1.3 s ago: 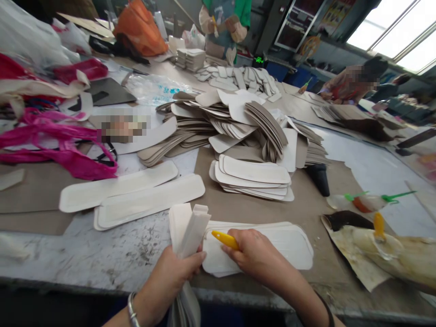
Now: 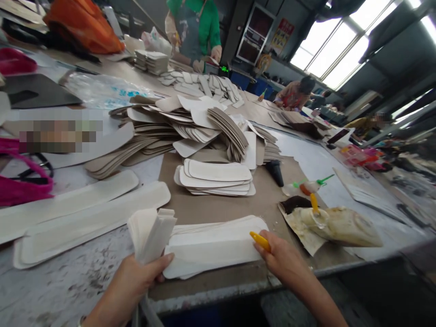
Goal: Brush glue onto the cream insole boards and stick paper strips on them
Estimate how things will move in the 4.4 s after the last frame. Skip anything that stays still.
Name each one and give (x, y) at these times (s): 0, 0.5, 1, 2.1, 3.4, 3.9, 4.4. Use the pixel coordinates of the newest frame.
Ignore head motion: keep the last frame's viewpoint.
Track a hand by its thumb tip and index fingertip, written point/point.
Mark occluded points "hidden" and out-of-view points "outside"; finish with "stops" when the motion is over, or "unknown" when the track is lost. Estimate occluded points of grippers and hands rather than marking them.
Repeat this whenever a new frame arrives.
yellow-handled glue brush: (262, 242) (255, 235) (282, 243) (269, 254) (232, 240) (245, 251) (264, 257)
bunch of paper strips: (150, 245) (153, 242) (150, 243) hidden (159, 237) (159, 242) (159, 241)
cream insole board: (217, 252) (212, 251) (215, 252) hidden (108, 195) stops
right hand: (258, 244)/(255, 244) (253, 238)/(256, 241) (271, 237)/(270, 245) (254, 235)/(252, 247) (223, 231)/(224, 237) (232, 245)/(229, 250) (256, 248)/(253, 248)

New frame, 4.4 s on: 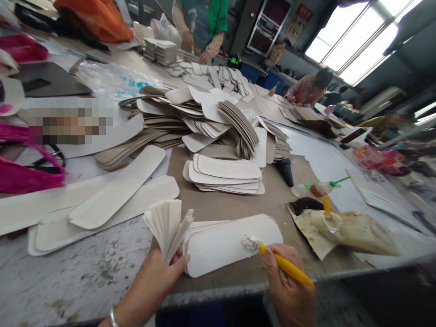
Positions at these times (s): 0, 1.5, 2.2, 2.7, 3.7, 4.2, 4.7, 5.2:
yellow-handled glue brush: (278, 261) (247, 271) (238, 289) (249, 271) (260, 256) (215, 257) (261, 265) (224, 249)
bunch of paper strips: (168, 236) hidden (166, 244) (167, 245) (150, 247) (158, 264) (161, 263) (159, 247)
white paper strip: hidden hidden hidden hidden hidden (187, 241) (234, 275) (231, 281)
right hand: (269, 251)/(265, 251) (244, 260)/(237, 253) (227, 283)/(218, 280) (246, 262)/(237, 264) (246, 248)/(236, 258) (190, 254)/(191, 261) (250, 247)/(245, 245) (214, 260)/(221, 268)

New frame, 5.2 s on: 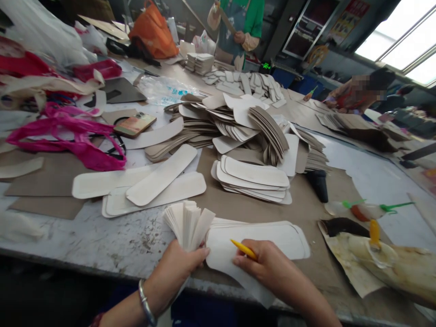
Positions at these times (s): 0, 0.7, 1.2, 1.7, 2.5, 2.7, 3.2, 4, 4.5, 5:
yellow-handled glue brush: (245, 250) (228, 234) (258, 245) (282, 243) (307, 253) (308, 256) (311, 263) (307, 284) (373, 289) (345, 290)
bunch of paper strips: (189, 232) (191, 229) (183, 225) (182, 224) (181, 222) (183, 223) (172, 226) (171, 230) (191, 236) (213, 242)
cream insole board: (255, 242) (265, 240) (246, 247) (237, 245) (240, 246) (240, 247) (241, 252) (228, 254) (189, 208) (156, 169)
white paper strip: (251, 282) (257, 270) (244, 249) (236, 245) (239, 246) (240, 247) (241, 252) (230, 256) hidden hidden
left hand: (212, 247)/(207, 249) (216, 241)/(210, 242) (207, 237)/(198, 237) unknown
right hand: (235, 257)/(241, 267) (227, 238)/(231, 241) (256, 248)/(259, 254) (278, 244)/(278, 247) (302, 251)/(299, 258) (304, 252)/(297, 260) (286, 256)/(295, 271) (289, 264)/(286, 275) (388, 262)/(350, 259) (381, 261)/(359, 279)

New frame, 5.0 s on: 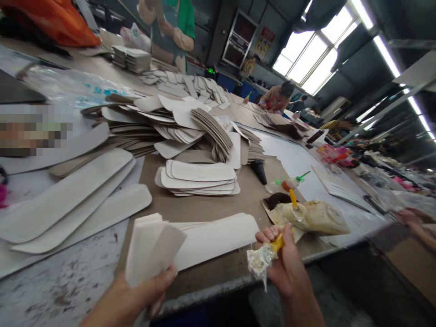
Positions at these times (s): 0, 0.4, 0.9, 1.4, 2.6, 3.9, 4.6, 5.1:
yellow-handled glue brush: (271, 250) (260, 251) (213, 245) (211, 245) (249, 256) (217, 260) (231, 260) (196, 294)
bunch of paper strips: (151, 259) (173, 255) (140, 245) (151, 237) (143, 248) (145, 246) (141, 248) (140, 248)
left hand: (184, 264)/(174, 289) (200, 257)/(188, 285) (168, 252)/(155, 266) (171, 251)/(161, 263) (167, 258)/(154, 271) (163, 261)/(158, 265) (163, 260)/(154, 269) (167, 257)/(154, 273)
right hand: (287, 219)/(278, 237) (270, 221)/(263, 240) (212, 234)/(211, 239) (206, 236)/(206, 243) (238, 253)/(233, 246) (207, 254)/(205, 255) (224, 254)/(219, 250) (195, 282)/(185, 279)

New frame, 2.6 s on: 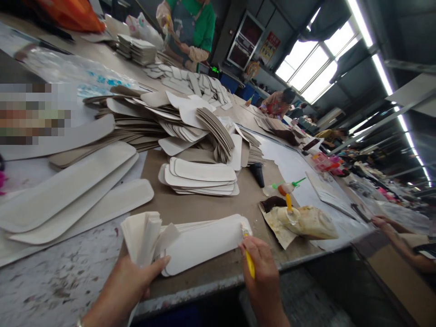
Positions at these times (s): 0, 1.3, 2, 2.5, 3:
yellow-handled glue brush: (249, 256) (219, 258) (233, 259) (200, 290) (219, 285)
right hand: (239, 253)/(234, 245) (210, 253)/(208, 253) (226, 253)/(221, 249) (198, 279)/(189, 275) (216, 275)/(208, 272)

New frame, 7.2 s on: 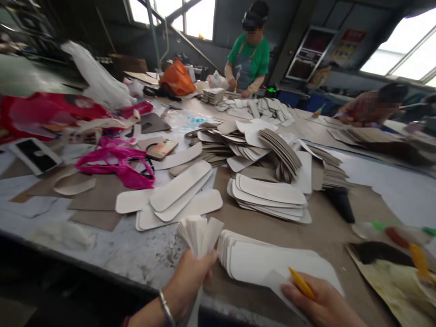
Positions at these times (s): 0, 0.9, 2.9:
yellow-handled glue brush: hidden (252, 250) (370, 289)
bunch of paper strips: (200, 241) (209, 249) (246, 302)
white paper strip: hidden (292, 287) (280, 268)
left hand: (222, 248)/(215, 266) (222, 264)/(219, 276) (223, 279)/(242, 272)

